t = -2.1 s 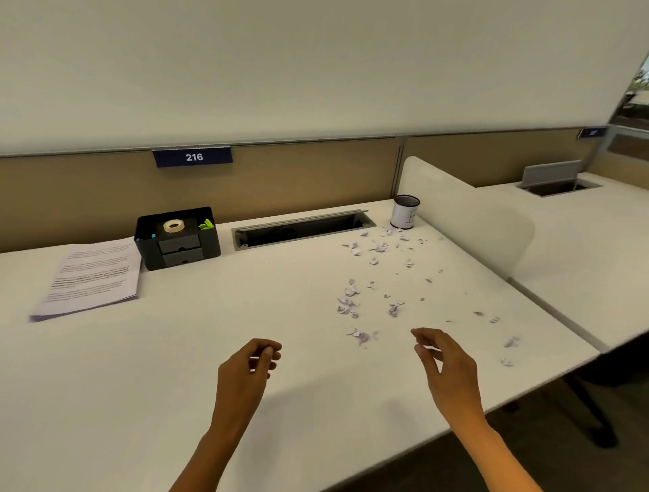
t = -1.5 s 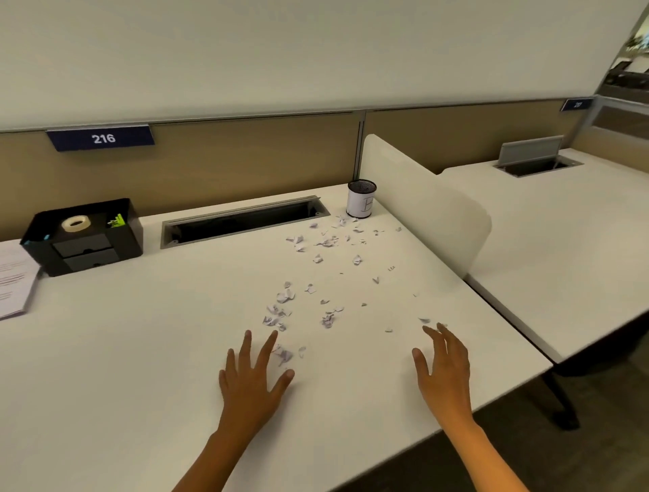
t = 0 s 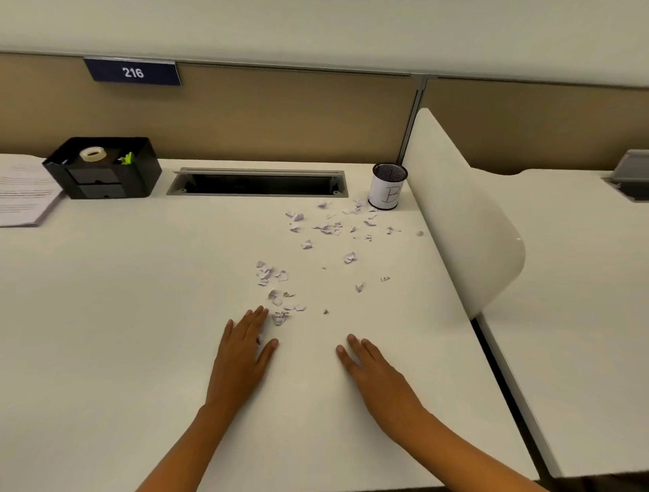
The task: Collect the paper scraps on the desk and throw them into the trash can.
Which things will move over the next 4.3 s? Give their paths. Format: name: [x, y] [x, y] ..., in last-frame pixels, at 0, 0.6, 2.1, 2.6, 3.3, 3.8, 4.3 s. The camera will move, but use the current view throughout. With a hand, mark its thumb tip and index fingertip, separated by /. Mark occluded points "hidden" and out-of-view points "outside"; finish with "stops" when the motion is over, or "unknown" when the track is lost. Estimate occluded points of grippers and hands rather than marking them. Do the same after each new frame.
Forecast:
white paper scraps: hidden [365, 362] [392, 156] hidden hidden hidden hidden
white paper scrap: hidden hidden [309, 219] [377, 157] hidden hidden hidden
left hand: [277, 337]/[264, 310] [250, 341]/[260, 315] [309, 212]/[308, 209] [376, 152]/[376, 149] [365, 175]/[369, 177] [265, 285]/[268, 276] [260, 334]/[253, 308]
right hand: [375, 373]/[343, 335] [378, 371]/[367, 371] [394, 149]/[395, 149] [410, 176]/[410, 174] [402, 215]/[401, 210] [388, 284]/[388, 278] [342, 356]/[364, 324]

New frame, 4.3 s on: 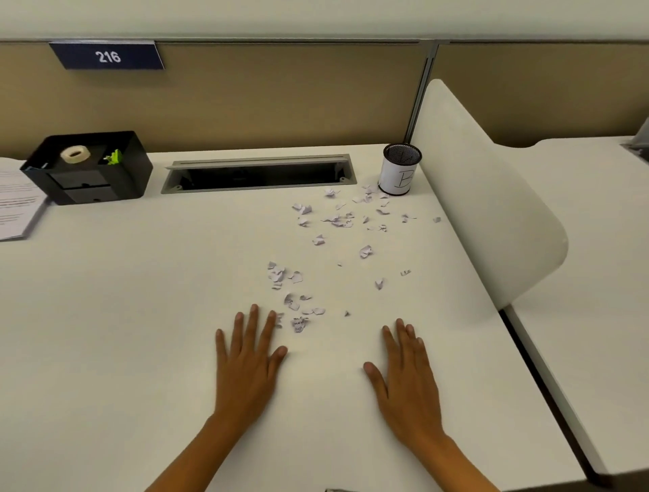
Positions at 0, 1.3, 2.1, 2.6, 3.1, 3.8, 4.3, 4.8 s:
white paper scraps: [298, 313] [343, 331] [401, 198] [402, 149] hidden hidden hidden hidden
white paper scraps: [281, 275] [281, 275] [281, 275] [281, 275] [281, 275] [307, 271] [299, 277] [300, 276]
white paper scraps: [366, 252] [366, 252] [366, 252] [366, 252] [366, 252] [369, 271] [371, 284] [392, 307]
left hand: [281, 346]/[270, 316] [270, 333]/[259, 298] [304, 306]/[293, 276] [308, 299]/[296, 271] [303, 292]/[279, 262] [296, 274]/[301, 250] [296, 280]/[304, 278] [307, 287]/[314, 263]
right hand: [370, 363]/[390, 326] [352, 345]/[336, 325] [403, 196]/[404, 188] [413, 141]/[409, 138] [426, 173]/[431, 162] [346, 240]/[353, 219] [384, 297]/[361, 265] [410, 357]/[397, 341]

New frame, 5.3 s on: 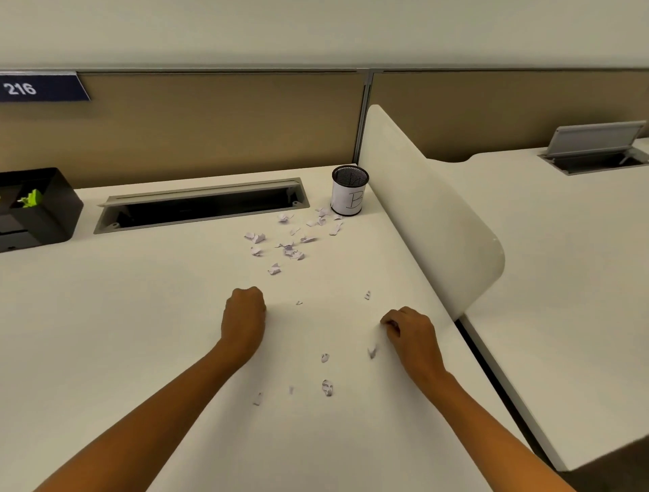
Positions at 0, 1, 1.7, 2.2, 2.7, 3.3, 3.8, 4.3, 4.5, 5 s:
white paper scraps: [290, 259] [343, 174] hidden hidden hidden hidden hidden hidden hidden hidden
white paper scraps: [387, 324] [395, 321] [390, 282] [363, 168] [359, 168] hidden hidden hidden hidden hidden
white paper scraps: [328, 387] [328, 387] [328, 387] [328, 387] [328, 387] [328, 387] [287, 389] [329, 383] [344, 381] [378, 376]
left hand: [256, 306]/[260, 309] [344, 153]/[347, 157] [268, 283]/[260, 268] [264, 303]/[256, 275] [263, 303]/[255, 275] [240, 348]/[235, 316] [233, 356]/[230, 322] stops
right hand: [395, 327]/[386, 327] [395, 323]/[392, 319] [383, 278]/[378, 274] [364, 161]/[359, 159] [365, 164]/[360, 165] [375, 309]/[365, 292] [269, 390]/[264, 362] [358, 375]/[349, 364] [375, 389]/[348, 360] [393, 387]/[381, 385]

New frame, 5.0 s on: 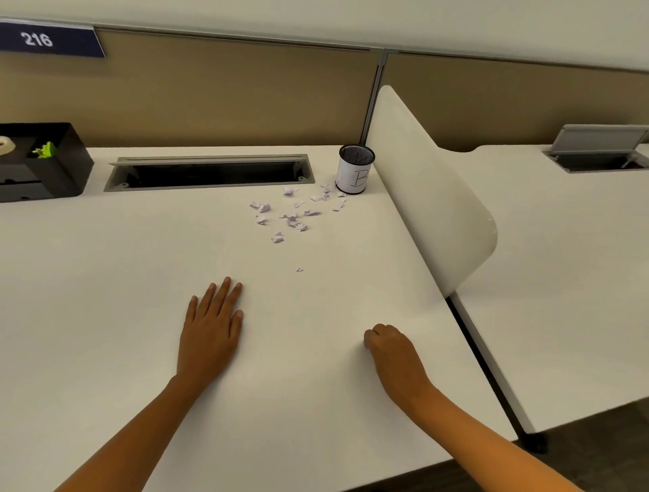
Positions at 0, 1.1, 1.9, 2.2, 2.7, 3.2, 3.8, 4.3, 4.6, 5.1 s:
white paper scraps: [369, 340] [360, 146] hidden hidden hidden hidden hidden hidden hidden hidden
white paper scraps: [304, 215] [304, 215] [304, 215] [300, 222] [320, 222] [355, 135] hidden hidden hidden hidden
white paper scraps: [262, 211] [262, 211] [265, 211] [282, 220] [286, 227] [285, 226] [284, 225] [284, 236] [284, 247] [290, 258]
left hand: [236, 313]/[235, 283] [261, 250]/[253, 229] [273, 222]/[258, 200] [278, 216]/[275, 200] [276, 233]/[278, 216] [283, 233]/[269, 208] [282, 231]/[274, 202] [283, 247]/[285, 232] [277, 252]/[285, 249] [284, 264]/[289, 260]
right hand: [382, 350]/[371, 347] [369, 140]/[365, 138] [321, 190]/[312, 179] [299, 212]/[295, 196] [328, 228]/[323, 224] [370, 138]/[358, 133] [342, 197]/[332, 189] [328, 274]/[315, 244] [354, 295]/[346, 288] [394, 290]/[379, 288]

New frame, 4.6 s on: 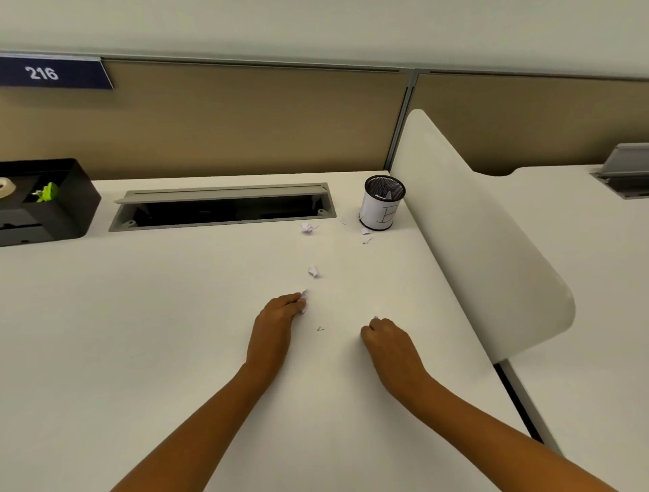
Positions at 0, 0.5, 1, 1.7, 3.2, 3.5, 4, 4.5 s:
white paper scraps: [303, 300] [310, 320] [366, 250] [390, 184] hidden hidden hidden hidden
left hand: [295, 308]/[303, 303] [303, 326]/[310, 322] [359, 250]/[358, 243] [389, 174]/[390, 171] [322, 324]/[329, 312] [296, 327]/[286, 291] [279, 327]/[264, 298] [277, 327]/[265, 299]
right hand: [385, 362]/[375, 355] [435, 363]/[417, 360] [423, 401]/[411, 397] [431, 456]/[425, 429] [424, 442]/[417, 430] [414, 366]/[404, 357] [334, 316]/[340, 289] [365, 394]/[342, 354]

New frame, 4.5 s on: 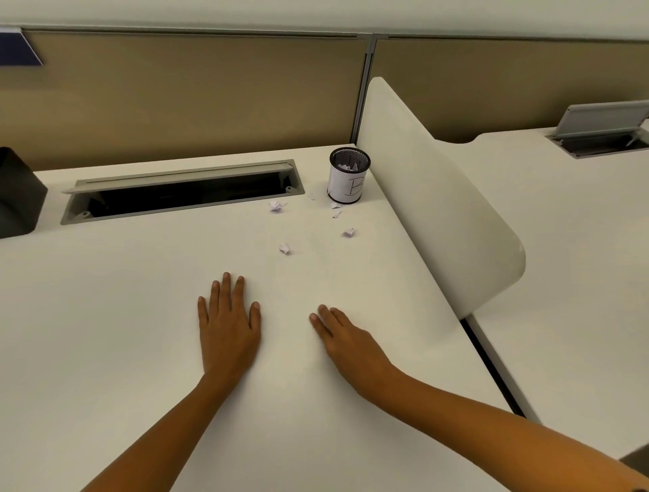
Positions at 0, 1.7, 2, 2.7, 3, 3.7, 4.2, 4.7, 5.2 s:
white paper scraps: [349, 232] [349, 232] [349, 232] [338, 243] [332, 248] [369, 319] [389, 345] [392, 343] [395, 316]
tiny paper scrap: hidden [346, 317] [346, 317] [346, 317] [346, 317] [346, 317] [341, 312] [346, 304] [340, 237]
left hand: [251, 305]/[236, 280] [253, 302]/[240, 276] [253, 303]/[240, 276] [253, 302]/[240, 275] [253, 303]/[239, 276] [262, 308]/[256, 288] [346, 318]/[341, 314] [339, 308]/[342, 310] [334, 236]/[335, 243]
right hand: [342, 359]/[318, 324] [360, 135]/[355, 132] [342, 188]/[335, 186] [329, 227]/[327, 209] [334, 256]/[329, 249] [390, 329]/[376, 329] [410, 356]/[393, 354] [407, 348]/[394, 351] [412, 322]/[395, 320]

